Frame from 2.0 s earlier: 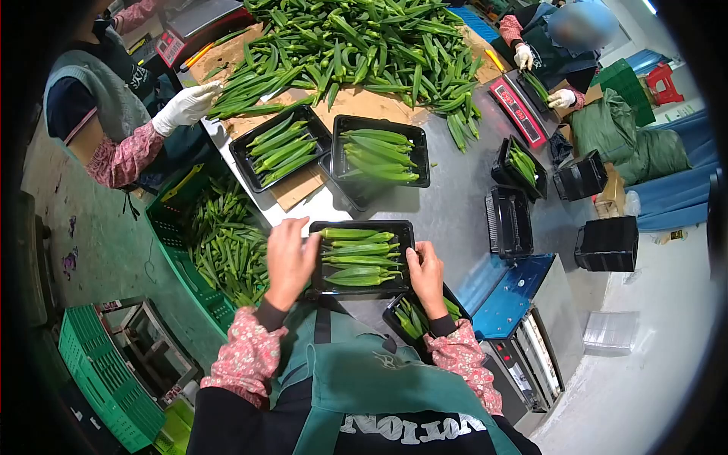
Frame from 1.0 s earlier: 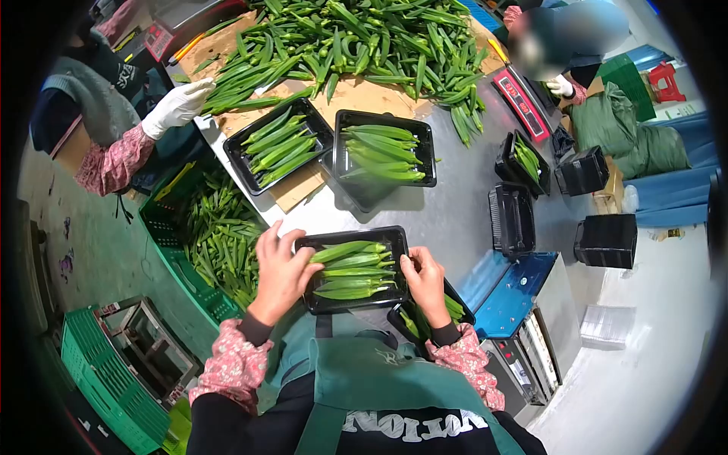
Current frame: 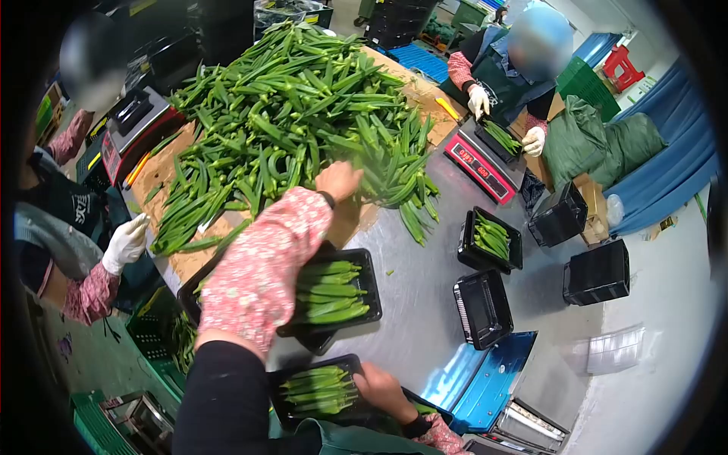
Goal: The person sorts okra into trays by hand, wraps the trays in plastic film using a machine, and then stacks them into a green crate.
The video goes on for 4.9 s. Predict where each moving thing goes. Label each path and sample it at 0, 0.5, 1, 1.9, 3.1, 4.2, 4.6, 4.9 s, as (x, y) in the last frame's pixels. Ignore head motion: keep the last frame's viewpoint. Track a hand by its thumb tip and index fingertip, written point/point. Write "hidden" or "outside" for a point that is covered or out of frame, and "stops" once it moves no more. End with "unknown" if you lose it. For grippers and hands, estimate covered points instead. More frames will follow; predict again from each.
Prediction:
black tray of okra: (318, 390) (316, 392) (319, 385) (281, 377) (193, 207) stops
black tray of okra: (223, 294) (223, 294) (223, 294) (223, 294) (228, 303) (452, 408) (465, 421) (465, 421)
black tray of okra: (330, 291) (330, 291) (330, 291) (330, 291) (337, 295) (410, 428) stops
black tray of okra: (315, 337) (315, 337) (315, 337) (315, 337) (315, 337) (315, 337) (315, 337) (322, 293)
okra pod: (355, 166) (333, 216) (309, 359) hidden hidden hidden hidden hidden
left hand: (361, 172)/(346, 177) (327, 204)/(346, 218) (294, 374)/(303, 362) (229, 410)/(236, 401) (193, 306)/(191, 290) (397, 406)/(416, 400) (317, 322)/(309, 309) (283, 292)/(281, 285)
right hand: (356, 377)/(361, 368) (356, 375)/(361, 367) (355, 372)/(362, 364) (328, 397)/(331, 381) (395, 301)/(396, 298) (500, 408)/(503, 397) (509, 415)/(508, 407) (503, 414)/(500, 404)

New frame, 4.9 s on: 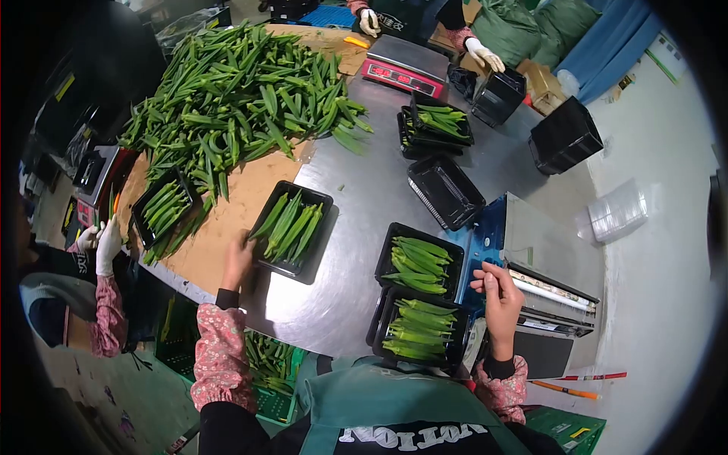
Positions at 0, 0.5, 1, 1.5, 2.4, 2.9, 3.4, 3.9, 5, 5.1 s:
black tray of okra: (290, 230) (415, 237) (426, 263) stops
black plastic tray: hidden (447, 185) (444, 187) (439, 192) (309, 290) (314, 302) stops
okra pod: hidden hidden hidden hidden hidden hidden (266, 95) (266, 105) (239, 226) (262, 234)
bunch of okra pods: hidden hidden hidden hidden hidden (273, 138) (295, 141) (292, 98) (291, 122) (298, 140)
left hand: (254, 239)/(252, 234) (380, 204)/(390, 196) (397, 231)/(406, 205) (349, 314)/(350, 297) (307, 335)/(298, 322) (264, 261)/(262, 253) (272, 98)/(254, 103) (267, 114)/(259, 107) (237, 240)/(240, 232) (255, 245)/(256, 237)
right hand: (490, 274)/(485, 265) (497, 263)/(490, 256) (442, 200)/(446, 196) (438, 196)/(439, 196) (331, 325)/(330, 320) (282, 141)/(289, 135) (304, 152)/(308, 150) (291, 110)/(300, 100) (291, 136)/(298, 128) (299, 137)/(296, 144)

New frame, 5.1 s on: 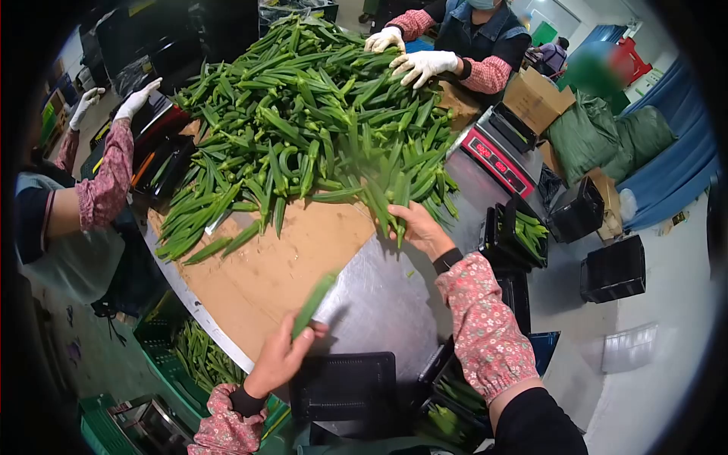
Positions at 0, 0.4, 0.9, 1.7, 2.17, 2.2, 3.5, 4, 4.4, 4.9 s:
okra pod: (313, 304) (348, 397) (340, 402) stops
bunch of okra pods: (389, 207) (392, 247) (332, 323) (343, 360) (325, 395) (319, 400) hidden hidden (317, 408) (317, 408)
okra pod: hidden hidden (319, 299) (296, 332) (296, 332) (296, 332) (304, 409) (314, 398) (319, 400) (286, 428)
okra pod: hidden (381, 250) (316, 350) (318, 375) (301, 410) (286, 406) (317, 427) (329, 414) hidden hidden
left hand: (310, 330)/(311, 316) (329, 408)/(336, 391) (276, 334)/(280, 294) (299, 366)/(307, 360) (259, 404)/(265, 398) (250, 401)/(256, 396) (283, 408)/(296, 407) (295, 395)/(302, 396) (187, 400)/(178, 394) (270, 403)/(251, 378)
right hand: (392, 206)/(384, 209) (409, 254)/(388, 241) (351, 334)/(320, 322) (342, 361)/(333, 359) (334, 397)/(327, 375) (332, 398)/(324, 376) (333, 416)/(332, 403) (342, 405)/(341, 391) (347, 401)/(341, 393) (316, 425)/(315, 408)

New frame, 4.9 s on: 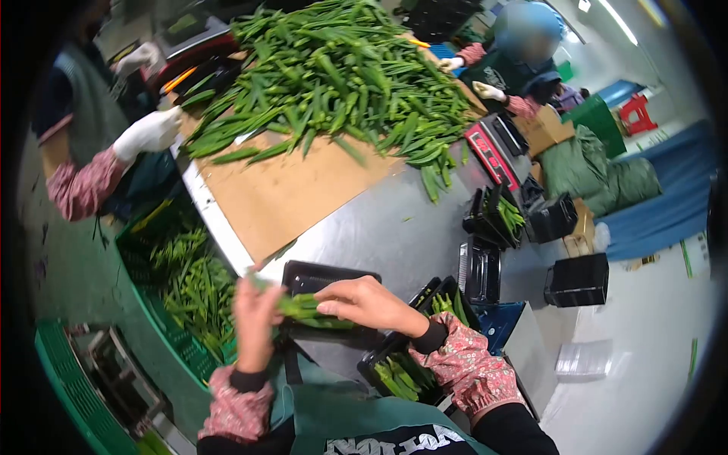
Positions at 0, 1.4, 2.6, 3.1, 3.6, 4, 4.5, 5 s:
bunch of okra pods: hidden hidden (427, 151) (416, 165) (374, 234) (335, 288) (327, 298) (330, 291)
left hand: (277, 289)/(259, 265) (328, 264)/(330, 256) (315, 289)/(329, 270) (333, 221)/(346, 208) (366, 266)/(349, 227) (317, 310)/(316, 279) (304, 321)/(303, 305) (307, 322)/(308, 310)
right hand: (323, 310)/(321, 298) (367, 260)/(349, 254) (431, 159)/(428, 141) (414, 173)/(413, 159) (383, 214)/(374, 210) (373, 272)/(370, 255) (355, 310)/(352, 293) (379, 286)/(382, 273)

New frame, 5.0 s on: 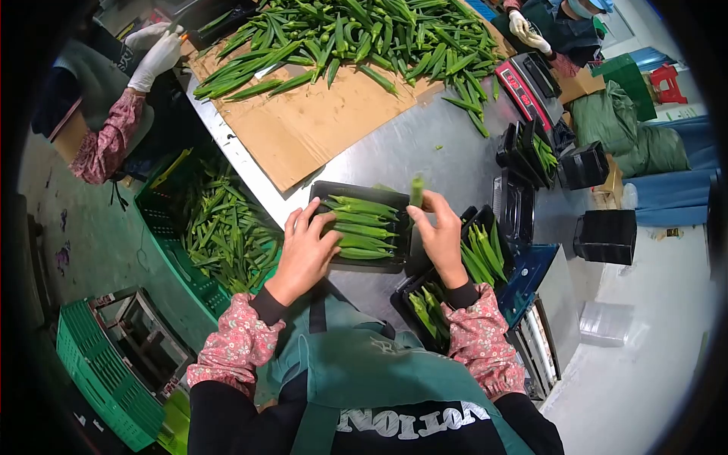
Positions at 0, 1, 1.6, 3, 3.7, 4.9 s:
black plastic tray: (359, 226) (359, 227) (298, 132) (258, 104) stops
black plastic tray: hidden (514, 206) (514, 206) (517, 204) (370, 217) (362, 246)
okra pod: (416, 193) hidden (388, 190) (366, 174) hidden hidden
left hand: (336, 251)/(337, 238) (315, 238)/(307, 224) (247, 165)/(245, 155) (368, 176)/(370, 184) (241, 224)/(219, 206) (389, 88)/(391, 75)
right hand: (414, 209)/(417, 196) (404, 220)/(414, 201) (410, 189)/(416, 169) (517, 208)/(521, 203) (374, 263)/(380, 256) (434, 50)/(449, 49)

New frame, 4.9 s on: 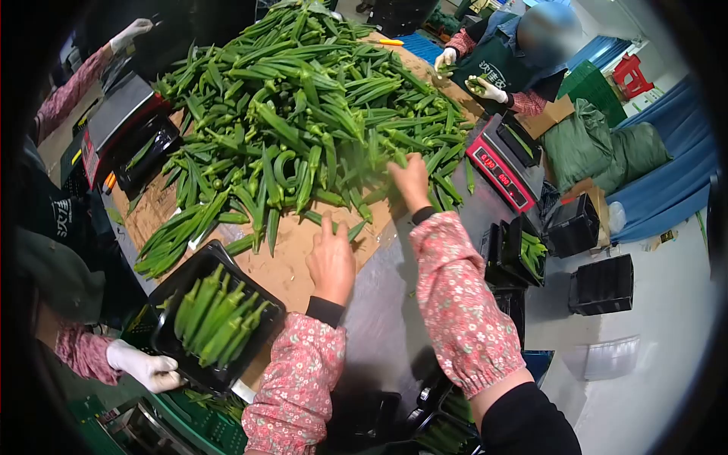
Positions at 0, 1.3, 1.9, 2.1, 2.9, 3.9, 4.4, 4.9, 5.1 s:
black tray of okra: (218, 315) (218, 315) (218, 315) (218, 315) (218, 315) (218, 315) (218, 315) (338, 356) (420, 412)
pair of okra pods: (338, 227) (308, 379) (335, 399) (334, 398) (328, 402) (342, 408) stops
pair of okra pods: (394, 154) (381, 426) (357, 431) (352, 425) (341, 435) (326, 407) (338, 401) stops
okra pod: hidden hidden hidden hidden (349, 406) (196, 432) (181, 417) hidden hidden
left hand: (342, 247)/(342, 229) (309, 422)/(322, 409) (326, 432)/(335, 422) (325, 430)/(329, 421) outside/(338, 443) (206, 429)/(214, 433) (178, 406)/(183, 407) (328, 448)/(328, 443) (343, 444)/(339, 433)
right hand: (392, 163)/(410, 155) (389, 419)/(368, 405) (363, 428)/(353, 413) (356, 424)/(350, 409) (367, 428)/(369, 414) (343, 418)/(343, 409) (367, 350)/(378, 339) (405, 336)/(415, 337) (481, 380)/(484, 382)

